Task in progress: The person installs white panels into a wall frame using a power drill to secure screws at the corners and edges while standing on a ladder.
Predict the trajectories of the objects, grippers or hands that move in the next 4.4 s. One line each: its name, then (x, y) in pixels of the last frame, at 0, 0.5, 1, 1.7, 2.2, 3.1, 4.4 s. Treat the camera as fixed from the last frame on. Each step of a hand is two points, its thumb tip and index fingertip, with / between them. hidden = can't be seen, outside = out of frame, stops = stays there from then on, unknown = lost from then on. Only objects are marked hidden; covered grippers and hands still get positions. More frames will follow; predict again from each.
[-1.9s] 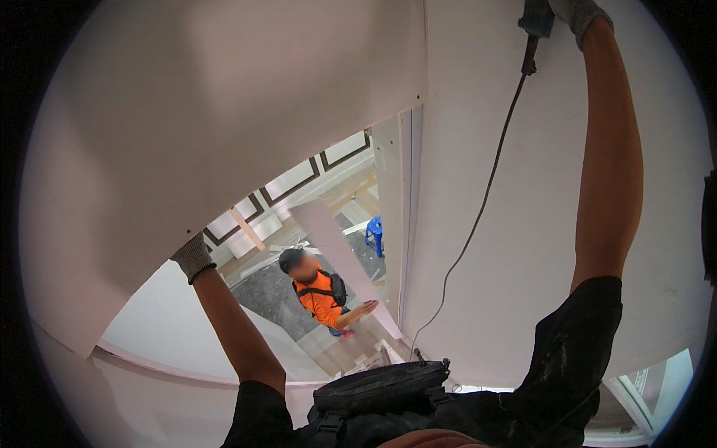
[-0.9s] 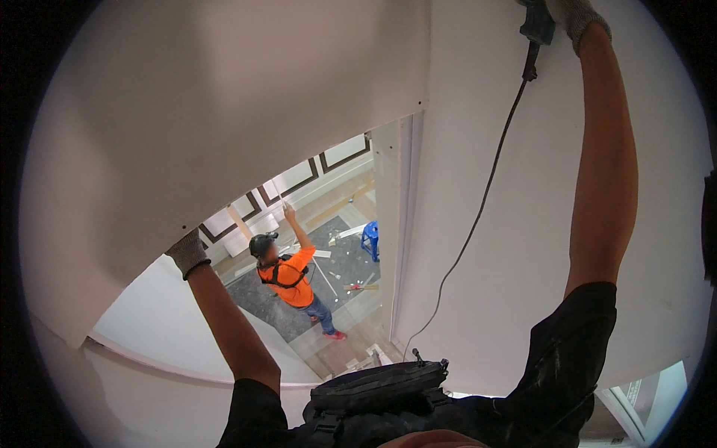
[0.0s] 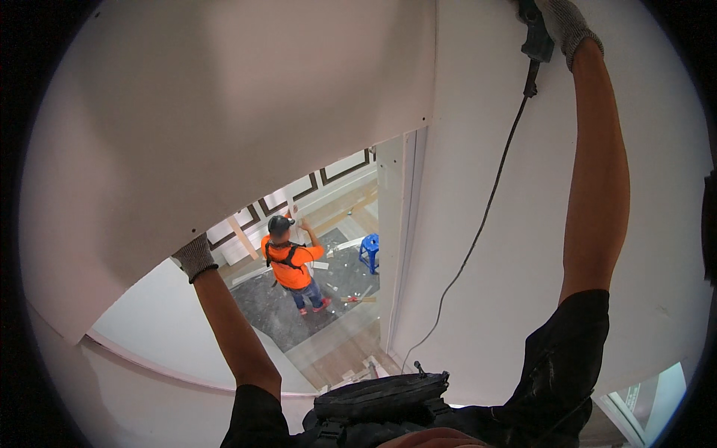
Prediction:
corded power drill: (537, 20) (538, 1) outside (527, 3) (433, 205) (318, 431) (303, 425)
left hand: (194, 212)/(178, 208) (200, 215)/(184, 208) (208, 217)/(193, 212) (224, 213)/(210, 206) (256, 268)/(292, 258) (278, 416)/(304, 414) (283, 397)/(303, 410)
right hand: outside outside outside/(535, 5) (530, 9)/(547, 25) (443, 273)/(450, 221) (391, 385)/(387, 375) outside

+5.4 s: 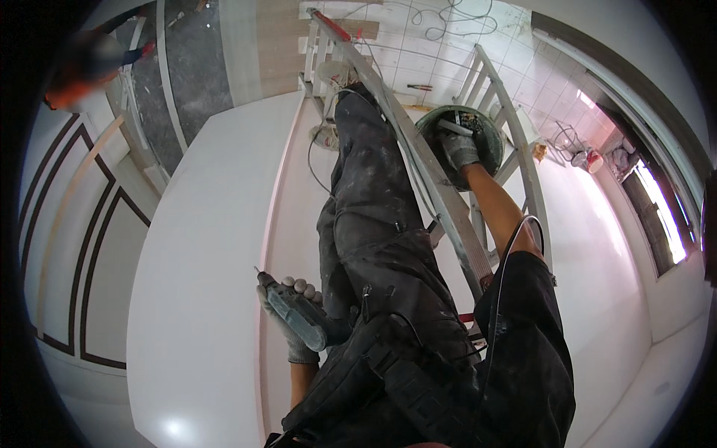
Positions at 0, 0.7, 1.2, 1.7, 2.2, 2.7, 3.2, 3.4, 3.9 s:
corded power drill: (297, 314) (291, 308) (289, 306) (287, 300) (284, 301) (282, 300) stops
left hand: (257, 289)/(289, 285) (252, 282)/(286, 277) (249, 278)/(284, 274) (247, 273)/(282, 268) (246, 274)/(280, 271) (245, 274)/(279, 269) (242, 273)/(276, 268) (241, 272)/(275, 267) (235, 273)/(271, 269)
right hand: (441, 135)/(440, 124) (450, 142)/(445, 132) (454, 149)/(455, 145) (450, 150)/(447, 153) (447, 149)/(447, 155) (447, 148)/(446, 153) (443, 148)/(445, 148) (442, 147)/(448, 144) (448, 135)/(444, 138)

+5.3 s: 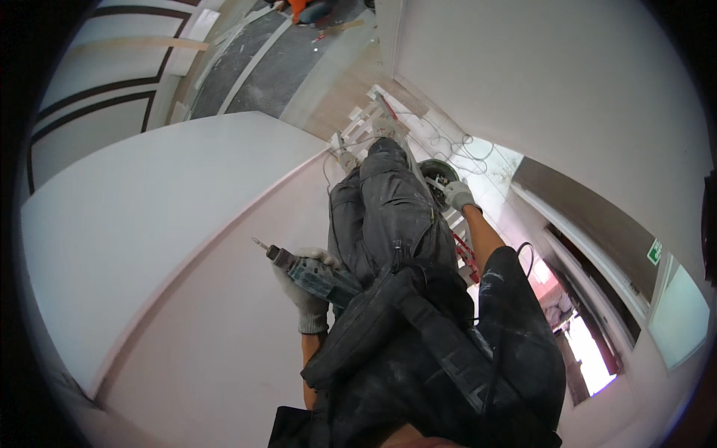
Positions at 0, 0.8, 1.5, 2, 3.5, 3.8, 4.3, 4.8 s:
corded power drill: (316, 277) (356, 315) (351, 316) (347, 326) (357, 318) (357, 319) (354, 323) (341, 317)
black screw: hidden hidden hidden hidden (299, 319) (302, 315) (301, 312) (280, 283)
left hand: (272, 261)/(316, 257) (332, 299)/(355, 290) (329, 310)/(343, 272) (331, 314)/(342, 306) (335, 302)/(351, 295) (335, 302)/(351, 295) (330, 306)/(347, 299) (305, 304)/(322, 289)
right hand: (445, 194)/(447, 194) (418, 181)/(414, 174) (332, 296)/(326, 289) (327, 301)/(320, 292) (305, 328)/(286, 310) (307, 322)/(287, 307) (311, 321)/(279, 298) (370, 264)/(356, 235)

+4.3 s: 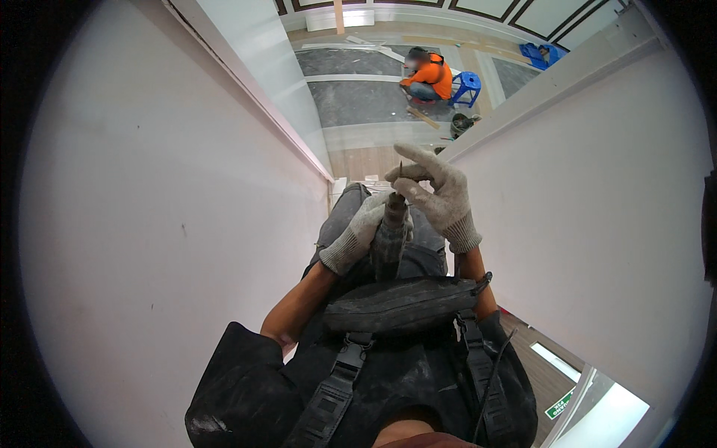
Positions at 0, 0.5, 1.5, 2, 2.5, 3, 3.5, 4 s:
corded power drill: (390, 235) (391, 218) (472, 160) (497, 135) (551, 145) (648, 108) hidden hidden
black screw: (401, 169) (395, 146) outside outside (582, 1) hidden hidden hidden
left hand: (398, 198)/(407, 209) (391, 176)/(402, 184) (515, 83)/(558, 131) (390, 77)/(401, 76) (354, 85)/(364, 96) outside unknown
right hand: (401, 182)/(399, 146) (440, 201)/(441, 181) (408, 181)/(428, 150) (430, 182)/(467, 149) (502, 180)/(515, 165) (623, 198)/(621, 129) unknown

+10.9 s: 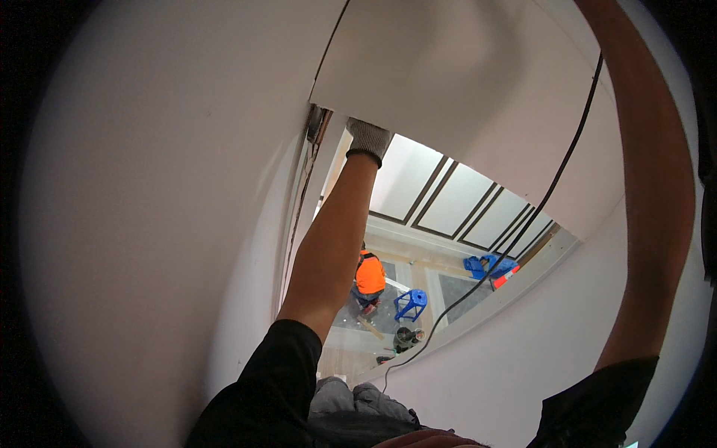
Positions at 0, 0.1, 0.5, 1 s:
corded power drill: hidden hidden (550, 148) (438, 331)
black screw: hidden hidden (386, 211) (362, 267)
left hand: (364, 91)/(377, 86) (358, 111)/(372, 106) (381, 212)/(388, 213) (354, 270)/(369, 264)

